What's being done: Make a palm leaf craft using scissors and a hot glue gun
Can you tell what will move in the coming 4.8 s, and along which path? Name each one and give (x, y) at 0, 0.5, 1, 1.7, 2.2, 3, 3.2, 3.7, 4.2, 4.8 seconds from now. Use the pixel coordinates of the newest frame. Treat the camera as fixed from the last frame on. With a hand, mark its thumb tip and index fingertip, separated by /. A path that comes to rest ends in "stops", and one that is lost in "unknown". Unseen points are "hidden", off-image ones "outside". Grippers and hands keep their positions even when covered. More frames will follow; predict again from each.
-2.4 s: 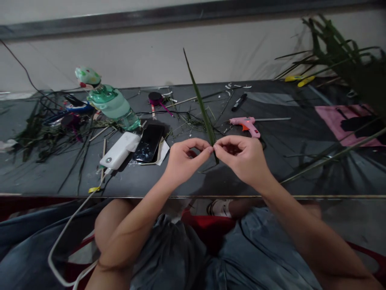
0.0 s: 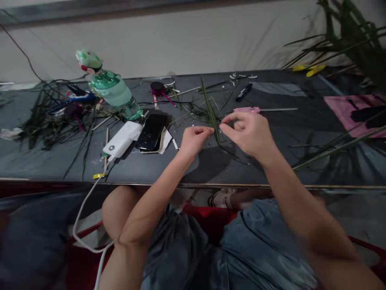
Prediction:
long green palm leaf strip: (210, 111) (211, 91) (218, 108) (220, 106) (219, 109) (217, 113) (220, 115) (212, 126) (179, 122) (167, 133)
left hand: (213, 129)/(212, 135) (212, 125)/(213, 129) (215, 132)/(216, 136) (214, 136)/(214, 140) (215, 135)/(215, 137) (218, 136)/(217, 141) (221, 137)/(219, 142) (210, 128)/(205, 133) (177, 111)/(170, 119) (161, 105)/(156, 115)
right hand: (221, 128)/(223, 128) (215, 124)/(216, 125) (218, 132)/(219, 135) (216, 136)/(221, 140) (217, 134)/(218, 137) (220, 138)/(220, 141) (221, 138)/(221, 140) (238, 126)/(239, 129) (254, 116)/(254, 121) (279, 110)/(281, 111)

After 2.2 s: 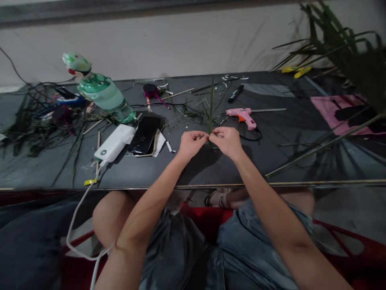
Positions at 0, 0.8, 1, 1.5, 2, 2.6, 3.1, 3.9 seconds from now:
long green palm leaf strip: (211, 111) (209, 115) (211, 117) (204, 128) (171, 125) (159, 136) (201, 141) (205, 140)
left hand: (208, 136)/(208, 139) (210, 138)/(210, 142) (213, 138)/(211, 143) (201, 131)/(197, 135) (167, 115)/(161, 123) (152, 108)/(147, 118) (198, 130)/(195, 134) (211, 145)/(212, 141)
right hand: (210, 136)/(210, 139) (213, 140)/(213, 142) (213, 139)/(213, 142) (230, 128)/(231, 131) (244, 117)/(245, 123) (268, 111)/(270, 112) (232, 129)/(239, 132) (208, 143)/(207, 144)

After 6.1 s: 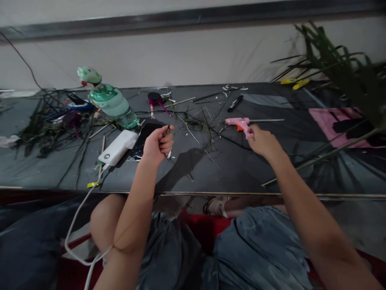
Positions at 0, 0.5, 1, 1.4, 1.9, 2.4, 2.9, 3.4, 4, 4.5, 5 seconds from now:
long green palm leaf strip: (167, 133) (177, 128) (189, 139) (197, 147) (179, 143) (179, 139) (175, 130) hidden hidden hidden hidden
thin pale leaf rib: (192, 134) (192, 134) (192, 134) (192, 134) (192, 134) (192, 134) (192, 134) (192, 134) (220, 143) (209, 142) (207, 144)
left hand: (167, 128)/(172, 131) (177, 130)/(180, 130) (191, 137)/(191, 136) (193, 138)/(190, 140) (190, 152)/(183, 145) (187, 141)/(180, 136) (194, 142)/(193, 144) (185, 152)/(186, 151) (205, 174)/(207, 161) (210, 170)/(207, 157) (209, 174)/(209, 161)

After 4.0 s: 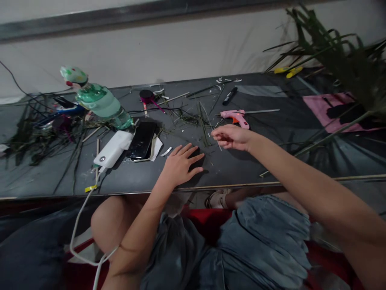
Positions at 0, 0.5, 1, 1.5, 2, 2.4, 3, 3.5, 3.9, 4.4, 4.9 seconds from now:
pink hot glue gun: (235, 116) (235, 116) (235, 116) (235, 116) (234, 115) (243, 94) (223, 132) (223, 136) (223, 136) (222, 136) (226, 119)
thin pale leaf rib: (215, 135) (204, 135) (202, 137) (201, 140) stops
left hand: (203, 167)/(204, 155) (208, 163)/(203, 151) (207, 168)/(205, 155) (207, 171)/(206, 157) (206, 174)/(207, 157) stops
right hand: (210, 135)/(220, 135) (206, 146)/(207, 150) (204, 145)/(208, 152) (217, 121)/(224, 122) (230, 117)/(239, 116) (239, 107)/(247, 111) (227, 142)/(228, 134) (227, 144)/(228, 135) (226, 142)/(228, 135) (226, 142)/(228, 134) (227, 128)/(236, 114)

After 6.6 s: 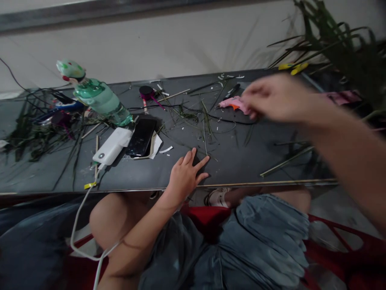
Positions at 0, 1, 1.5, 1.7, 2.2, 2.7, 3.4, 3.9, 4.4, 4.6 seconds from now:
long green palm leaf strip: hidden (199, 133) (192, 144) (190, 143) (199, 147) (202, 146) (211, 143) (209, 140) (198, 144) (198, 144)
thin pale leaf rib: (205, 140) (214, 147) stops
left hand: (207, 173)/(208, 156) (202, 171)/(207, 154) (202, 160)/(206, 160) (198, 157)/(204, 157) (198, 147)/(200, 151) (201, 143)/(203, 147) (211, 140)/(209, 143) (208, 139)/(207, 143) (196, 143)/(192, 146) (196, 143)/(192, 145)

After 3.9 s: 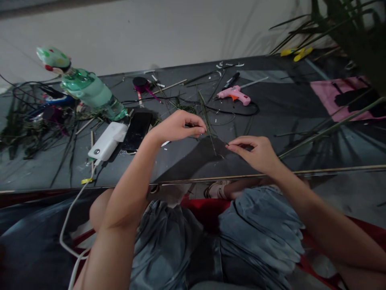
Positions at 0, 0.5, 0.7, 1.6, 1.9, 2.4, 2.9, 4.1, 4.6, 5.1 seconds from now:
long green palm leaf strip: (206, 132) (196, 137) (196, 137) (195, 139) (186, 132) (187, 132) (186, 132) (186, 132) (175, 130) (179, 129)
thin pale leaf rib: (212, 141) (212, 141) (212, 141) (212, 141) (212, 141) (212, 141) (212, 141) (210, 133) (191, 135) (196, 137)
left hand: (204, 131)/(204, 135) (194, 136)/(190, 139) (193, 136)/(189, 138) (197, 136)/(198, 128) (202, 154)/(210, 148) (201, 154)/(211, 150) (198, 154)/(211, 150) (195, 149)/(210, 150) (187, 152)/(179, 153) (181, 157)/(179, 159)
right hand: (227, 146)/(226, 147) (216, 155)/(218, 152) (214, 154)/(219, 147) (214, 154)/(220, 147) (214, 154)/(220, 147) (214, 155)/(220, 147) (214, 153)/(220, 146) (214, 151)/(220, 146) (206, 121)/(212, 120) (217, 118)/(220, 118)

